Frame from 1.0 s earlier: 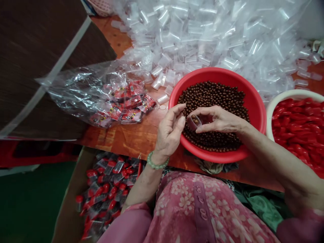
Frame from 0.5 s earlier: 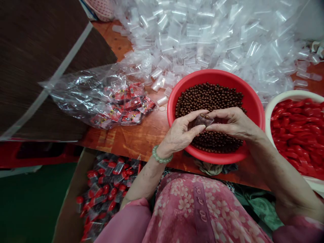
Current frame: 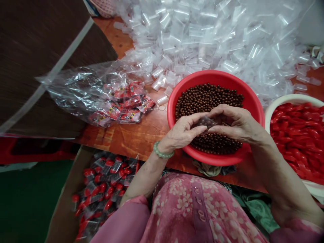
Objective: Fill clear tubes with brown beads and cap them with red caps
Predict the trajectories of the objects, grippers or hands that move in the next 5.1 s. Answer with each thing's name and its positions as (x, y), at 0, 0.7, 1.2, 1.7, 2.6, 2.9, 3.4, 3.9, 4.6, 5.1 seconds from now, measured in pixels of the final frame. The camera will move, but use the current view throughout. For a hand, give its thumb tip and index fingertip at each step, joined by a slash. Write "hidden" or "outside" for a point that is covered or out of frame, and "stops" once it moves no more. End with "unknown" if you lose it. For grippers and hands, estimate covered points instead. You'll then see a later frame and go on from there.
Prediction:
clear plastic tube: (206, 122) (203, 117) (207, 120) (206, 120) (199, 119) (201, 121) (199, 121) stops
red plastic cap: hidden hidden hidden hidden (213, 115) (213, 116) (206, 118) stops
left hand: (208, 129)/(215, 119) (208, 126)/(209, 114) (213, 131)/(213, 119) (213, 131)/(210, 120) (209, 124)/(210, 120) (209, 125)/(216, 115) (208, 123)/(212, 115) (208, 122)/(211, 118) (211, 125)/(204, 123) (211, 124)/(203, 124)
right hand: (207, 131)/(207, 121) (227, 130)/(233, 119) unknown

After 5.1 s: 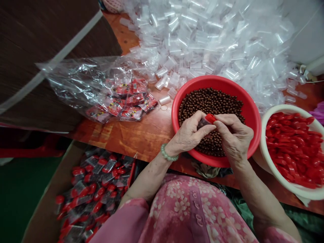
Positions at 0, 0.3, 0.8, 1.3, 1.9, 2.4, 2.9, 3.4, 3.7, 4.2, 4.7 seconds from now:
clear plastic tube: (203, 123) (202, 124) (201, 123) (209, 128) (213, 133) (220, 138) (216, 135) (216, 140) (211, 137) (209, 137) (208, 139)
red plastic cap: (210, 118) (209, 121) (206, 118) (215, 124) (218, 126) (225, 133) (223, 130) (221, 129) (218, 127) (216, 126) (214, 129)
left hand: (217, 126)/(208, 125) (215, 124)/(208, 126) (214, 122)/(210, 119) (216, 127)/(215, 124) (220, 135)/(222, 127) (229, 140)/(229, 115) (229, 136)/(224, 118) (224, 121)/(222, 131) (220, 119)/(221, 124) (219, 119)/(218, 126) (216, 111)/(226, 126)
right hand: (214, 122)/(213, 120) (213, 128)/(209, 123) (212, 131)/(209, 123) (211, 133)/(216, 117) (210, 141)/(221, 119) (219, 143)/(228, 125) (213, 150)/(221, 121) (223, 134)/(219, 123) (201, 147)/(217, 121) (202, 142)/(214, 121) (201, 147)/(212, 126)

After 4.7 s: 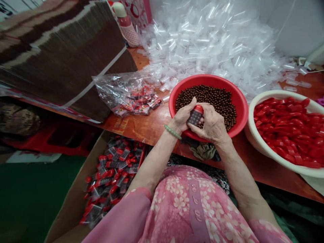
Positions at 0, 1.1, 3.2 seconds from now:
left hand: (197, 94)/(210, 107) (198, 103)/(205, 104) unknown
right hand: (189, 123)/(196, 106) (188, 125)/(195, 102) (191, 122)/(193, 124)

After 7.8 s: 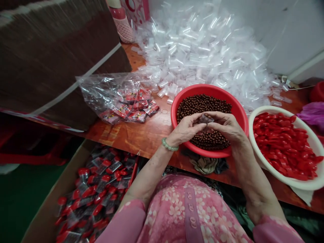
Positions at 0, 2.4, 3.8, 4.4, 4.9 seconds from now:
clear plastic tube: (206, 119) (203, 122) (199, 125) stops
left hand: (210, 125)/(213, 117) (210, 129)/(208, 121) (209, 129)/(207, 129) (208, 128)/(202, 126) (204, 122)/(203, 127)

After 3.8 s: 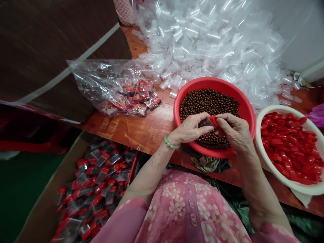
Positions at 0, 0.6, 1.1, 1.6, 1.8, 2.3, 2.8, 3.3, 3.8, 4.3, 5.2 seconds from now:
red plastic cap: (214, 122) (211, 118) (210, 118) (214, 120) (215, 118) (206, 114) (210, 115) (207, 118) (206, 122) (205, 117) (204, 113)
left hand: (216, 128)/(213, 127) (214, 127)/(208, 124) (212, 120)/(209, 126) (209, 111)/(206, 122) (210, 112)/(206, 124) (200, 104)/(205, 109) (211, 130)/(209, 105) (209, 130)/(212, 109) (208, 134)/(214, 113) (209, 127)/(210, 108) (210, 121)/(210, 106)
right hand: (216, 118)/(211, 119) (212, 122)/(207, 118) (210, 123)/(207, 115) (212, 122)/(220, 111) (213, 119)/(221, 110) (204, 118)/(201, 107) (209, 118)/(210, 109) (209, 121)/(208, 117) (207, 129)/(205, 124) (198, 133)/(202, 111) (200, 129)/(205, 107)

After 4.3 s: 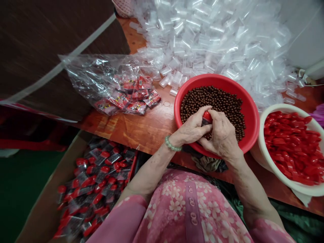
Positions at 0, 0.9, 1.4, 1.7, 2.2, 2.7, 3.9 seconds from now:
clear plastic tube: (205, 124) (204, 121) (206, 121) (160, 142) hidden hidden hidden
red plastic cap: (207, 117) (206, 113) (208, 113) (162, 133) hidden hidden hidden
left hand: (212, 127)/(213, 107) (213, 121)/(213, 105) (215, 121)/(213, 105) (173, 139)/(168, 119) (95, 159)/(93, 154) (179, 88)/(182, 82) (175, 106)/(174, 101)
right hand: (199, 133)/(204, 111) (202, 129)/(208, 107) (198, 129)/(206, 110) (200, 132)/(213, 104) (199, 131)/(201, 129) (201, 130)/(202, 131) (205, 128)/(208, 132)

